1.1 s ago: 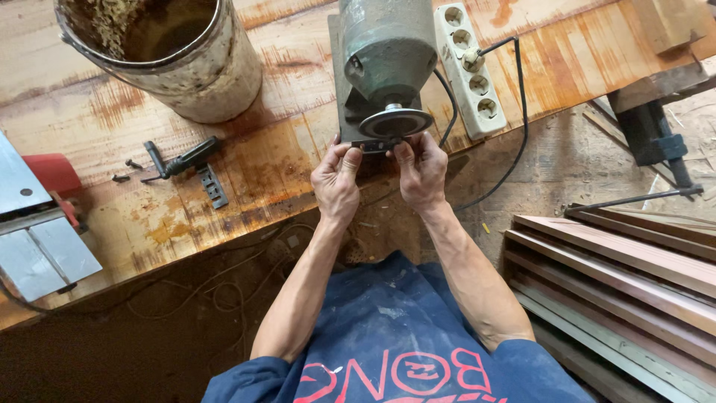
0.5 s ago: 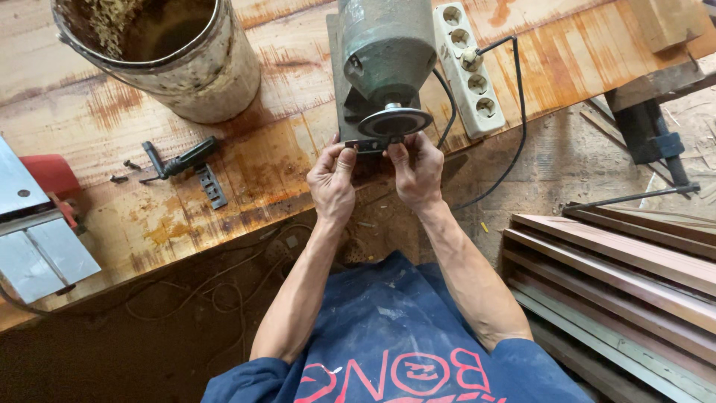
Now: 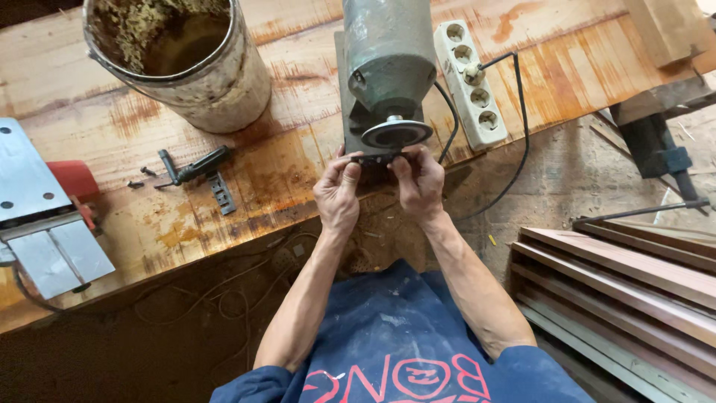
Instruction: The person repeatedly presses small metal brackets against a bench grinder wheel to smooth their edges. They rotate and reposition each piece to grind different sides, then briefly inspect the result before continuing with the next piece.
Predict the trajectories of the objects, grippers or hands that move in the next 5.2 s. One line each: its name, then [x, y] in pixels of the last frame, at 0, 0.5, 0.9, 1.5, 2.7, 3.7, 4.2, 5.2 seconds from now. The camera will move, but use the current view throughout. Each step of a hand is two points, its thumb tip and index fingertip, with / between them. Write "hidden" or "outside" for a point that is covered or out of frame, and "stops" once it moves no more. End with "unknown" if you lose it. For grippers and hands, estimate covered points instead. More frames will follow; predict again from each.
small dark metal blade bracket: [376, 159] [392, 154] [394, 155] [388, 155] [380, 154] [375, 160] [387, 155] [390, 155]
left hand: [357, 161]/[360, 155] [378, 158]/[376, 155] [380, 160]/[376, 158] [374, 158]/[372, 158] [364, 157]/[366, 152] [355, 159]/[357, 151] [374, 154]/[371, 147] [380, 156]/[377, 153]
right hand: [395, 154]/[397, 154] [416, 147]/[413, 145] [416, 149]/[412, 147] [412, 149]/[408, 150] [401, 149]/[400, 151] [391, 155]/[394, 154] [409, 147]/[406, 146] [414, 147]/[408, 148]

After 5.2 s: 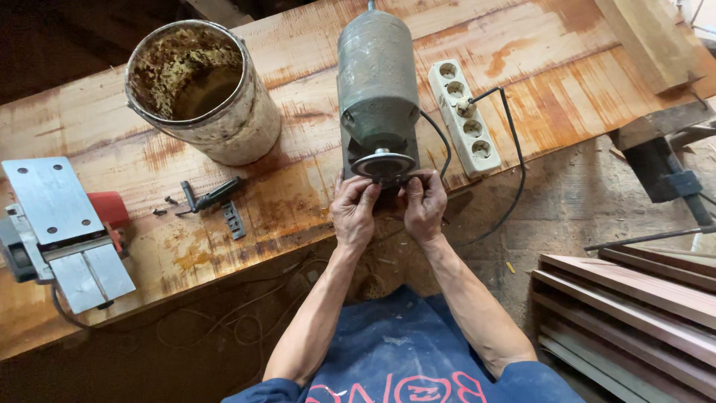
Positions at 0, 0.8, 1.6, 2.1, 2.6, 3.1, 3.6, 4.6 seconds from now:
small dark metal blade bracket: [390, 181] [382, 180] [368, 188] [343, 235] [356, 232] [362, 236] [357, 239] hidden
left hand: [380, 183]/[378, 180] [370, 180]/[371, 177] [350, 192]/[355, 186] [342, 240]/[339, 232] [351, 242]/[347, 236] [363, 244]/[356, 237] [359, 247]/[356, 234] [226, 164]/[220, 149]
right hand: [412, 174]/[408, 175] [399, 174]/[400, 177] [386, 185]/[389, 185] [356, 259]/[362, 242] [381, 234]/[392, 216] [378, 234]/[376, 219] [368, 237]/[364, 225] [231, 96]/[236, 90]

